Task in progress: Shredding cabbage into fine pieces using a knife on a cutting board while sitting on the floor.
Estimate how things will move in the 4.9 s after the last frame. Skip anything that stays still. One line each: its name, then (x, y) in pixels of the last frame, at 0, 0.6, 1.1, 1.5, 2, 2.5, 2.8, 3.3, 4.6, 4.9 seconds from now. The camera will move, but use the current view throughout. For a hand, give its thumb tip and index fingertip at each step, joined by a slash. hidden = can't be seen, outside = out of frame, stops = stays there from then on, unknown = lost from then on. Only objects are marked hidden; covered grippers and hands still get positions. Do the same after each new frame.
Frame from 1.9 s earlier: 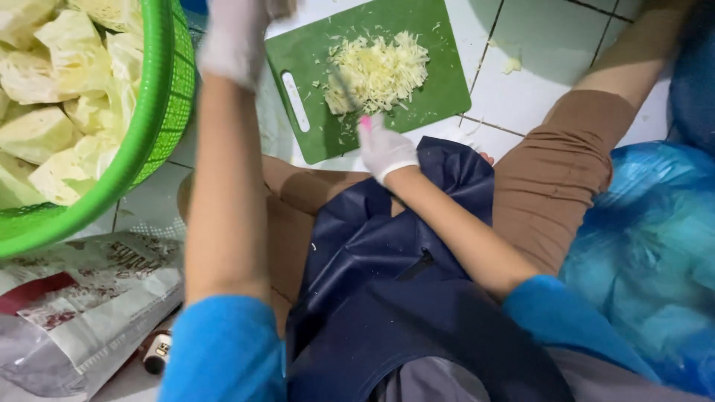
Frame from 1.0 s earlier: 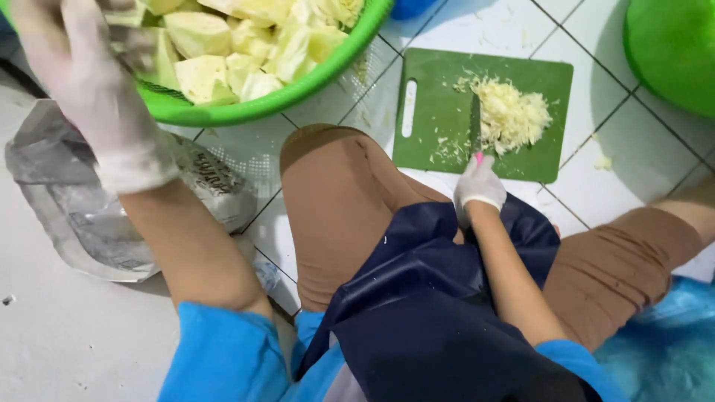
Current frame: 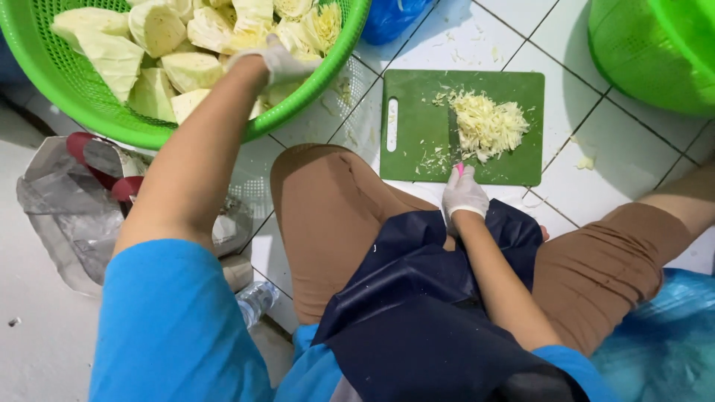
knife with pink handle: (457, 147) (456, 148) (478, 135) (526, 133) (519, 141) (538, 147) (544, 154) (559, 161) (485, 126) (480, 120)
pale cabbage wedge: (286, 80) (301, 74) (373, 66) (499, 161) (493, 155) (510, 160) (522, 164) (529, 168) (470, 137) (466, 132)
loose pale green cabbage leaf: hidden hidden (317, 109) (459, 183) (459, 165) (456, 166) (460, 169) (397, 107) (371, 106) (371, 106)
left hand: (327, 66)/(274, 38) (321, 66)/(328, 56) (311, 64)/(347, 7) (467, 169)/(488, 139) (458, 181)/(468, 121) (443, 173)/(457, 124) (442, 174)/(459, 135) (386, 108)/(385, 88) (457, 158)/(444, 139) (452, 161)/(439, 136)
right hand: (456, 171)/(463, 178) (456, 173)/(464, 180) (469, 160)/(472, 161) (506, 150)/(511, 144) (494, 162)/(497, 155) (513, 165)/(509, 154) (528, 175)/(513, 158) (534, 180)/(529, 154) (470, 145)/(478, 137) (470, 138)/(464, 135)

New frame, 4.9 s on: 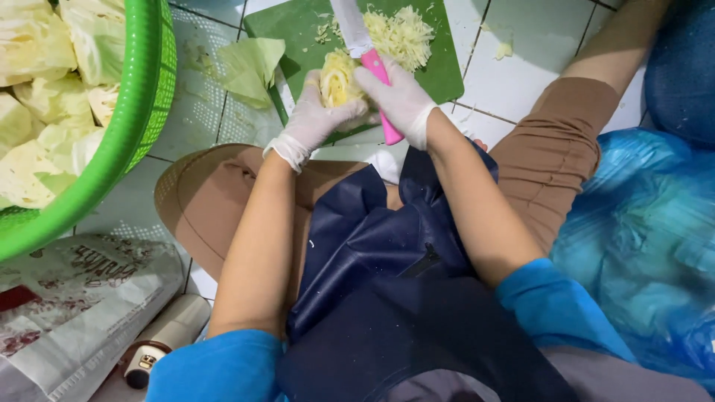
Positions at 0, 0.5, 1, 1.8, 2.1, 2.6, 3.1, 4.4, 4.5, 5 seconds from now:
knife with pink handle: (363, 47) (361, 65) (369, 77) (360, 80) (362, 92) (357, 79) (359, 89) (353, 90) (350, 94) (356, 86)
pale cabbage wedge: (341, 80) (325, 80) (324, 85) (328, 75) (334, 73) (333, 76) (332, 69) stops
left hand: (356, 106)/(333, 77) (328, 86)/(300, 74) (328, 86)/(301, 71) (325, 69)/(310, 62) (336, 63)/(316, 55) (331, 64)/(317, 56) (329, 62)/(313, 55) stops
right hand: (360, 75)/(355, 71) (361, 104)/(374, 99) (379, 117)/(388, 108) (368, 117)/(380, 113) (368, 128)/(381, 127) (364, 112)/(376, 109) (366, 122)/(377, 117) (363, 120)/(376, 116) (358, 124)/(370, 120) (365, 117)/(377, 110)

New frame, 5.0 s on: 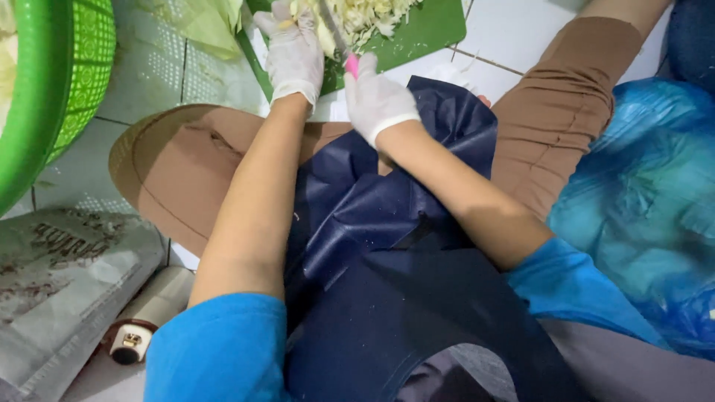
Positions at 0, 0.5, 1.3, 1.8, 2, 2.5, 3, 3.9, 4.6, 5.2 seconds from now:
knife with pink handle: (340, 40) (327, 32) (329, 41) (330, 53) (319, 53) (324, 52) (334, 46) (314, 51) (322, 43) (318, 48)
pale cabbage wedge: (308, 22) (303, 21) (299, 29) (301, 27) (295, 23) (298, 27) (302, 28) (294, 39) (297, 40) (288, 33)
left hand: (304, 13)/(287, 5) (295, 16)/(293, 7) (298, 25)/outside (302, 23)/outside (298, 19)/outside (298, 21)/outside (293, 23)/(276, 10) (288, 26)/(279, 24) (275, 34)/(280, 34) (282, 30)/(279, 37)
right hand: (351, 77)/(366, 69) (341, 67)/(354, 64) (340, 72)/(355, 67) (341, 90)/(353, 81) (332, 79)/(344, 74) (336, 90)/(347, 82) (341, 78)/(357, 76) (331, 87)/(342, 79) (335, 81)/(351, 77) (332, 80)/(346, 75)

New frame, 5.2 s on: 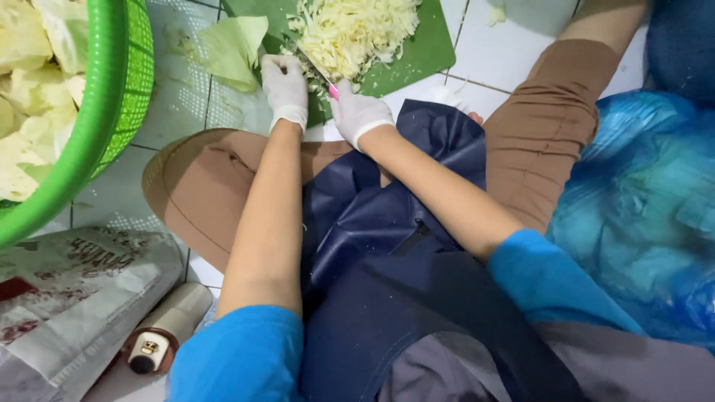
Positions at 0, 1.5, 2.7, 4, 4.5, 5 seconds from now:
knife with pink handle: (322, 74) (325, 63) (348, 78) (356, 77) (350, 87) (360, 76)
loose pale green cabbage leaf: (232, 49) (232, 49) (281, 48) (289, 60) (267, 54) (275, 60)
left hand: (290, 60)/(287, 66) (297, 48)/(295, 44) (295, 75)/(297, 64) (278, 61)/(245, 32) (242, 49)/(225, 27) (256, 64)/(227, 39)
right hand: (334, 100)/(346, 96) (340, 90)/(348, 85) (362, 103)/(375, 103) (368, 107)/(378, 102) (366, 116)/(375, 110) (382, 93)/(393, 88)

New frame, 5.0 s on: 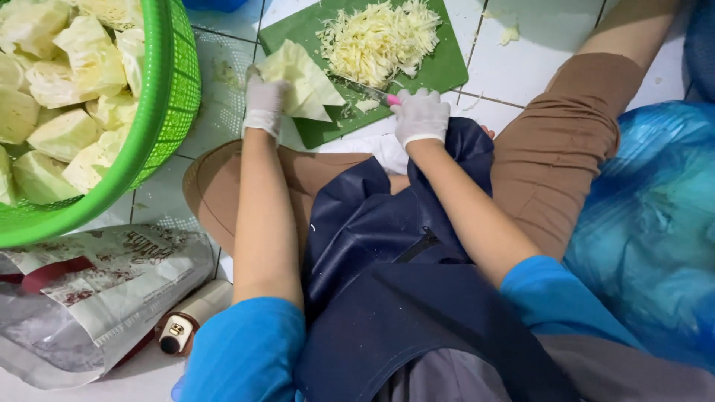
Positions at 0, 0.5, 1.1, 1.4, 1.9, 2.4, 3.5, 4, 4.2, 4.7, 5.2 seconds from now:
knife with pink handle: (374, 93) (381, 101) (370, 86) (356, 98) (357, 101) (355, 106) (351, 113) (349, 100) (348, 96) (346, 103) (347, 110)
loose pale green cabbage leaf: (297, 82) (286, 89) (317, 86) (322, 89) (332, 90) (333, 90) (328, 95) (330, 89) (330, 89) (332, 92) (330, 97)
left hand: (282, 86)/(259, 66) (276, 94)/(268, 97) (329, 103)/(314, 100) (324, 92)/(310, 92) (328, 77)/(320, 74) (327, 76)/(320, 72) (322, 84)/(314, 82) (326, 82)/(319, 73) (325, 84)/(320, 76) (327, 90)/(324, 83) (323, 88)/(321, 86)
right hand: (395, 107)/(407, 103) (400, 111)/(409, 107) (386, 106)/(401, 104) (370, 116)/(380, 114) (376, 126)/(382, 124) (368, 125)/(374, 125) (365, 135)/(372, 134) (361, 121)/(369, 124) (357, 120)/(371, 119) (360, 127)/(372, 125) (357, 133)/(369, 136)

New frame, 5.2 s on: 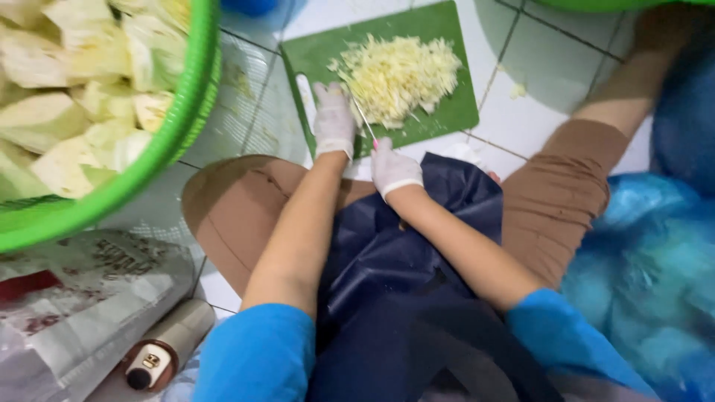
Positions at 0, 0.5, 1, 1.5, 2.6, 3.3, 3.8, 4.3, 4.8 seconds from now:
left hand: (344, 99)/(343, 97) (345, 104)/(344, 99) (346, 98)/(340, 93) (349, 102)/(345, 88) (346, 97)/(340, 79) (347, 98)/(341, 97) (351, 102)/(344, 104) stops
right hand: (375, 149)/(384, 153) (373, 147)/(384, 149) (377, 141)/(381, 146) (377, 149)/(385, 150) (373, 134)/(380, 138) (378, 135)/(393, 130) (381, 136)/(393, 136) (378, 148)/(389, 144) (375, 139)/(388, 137)

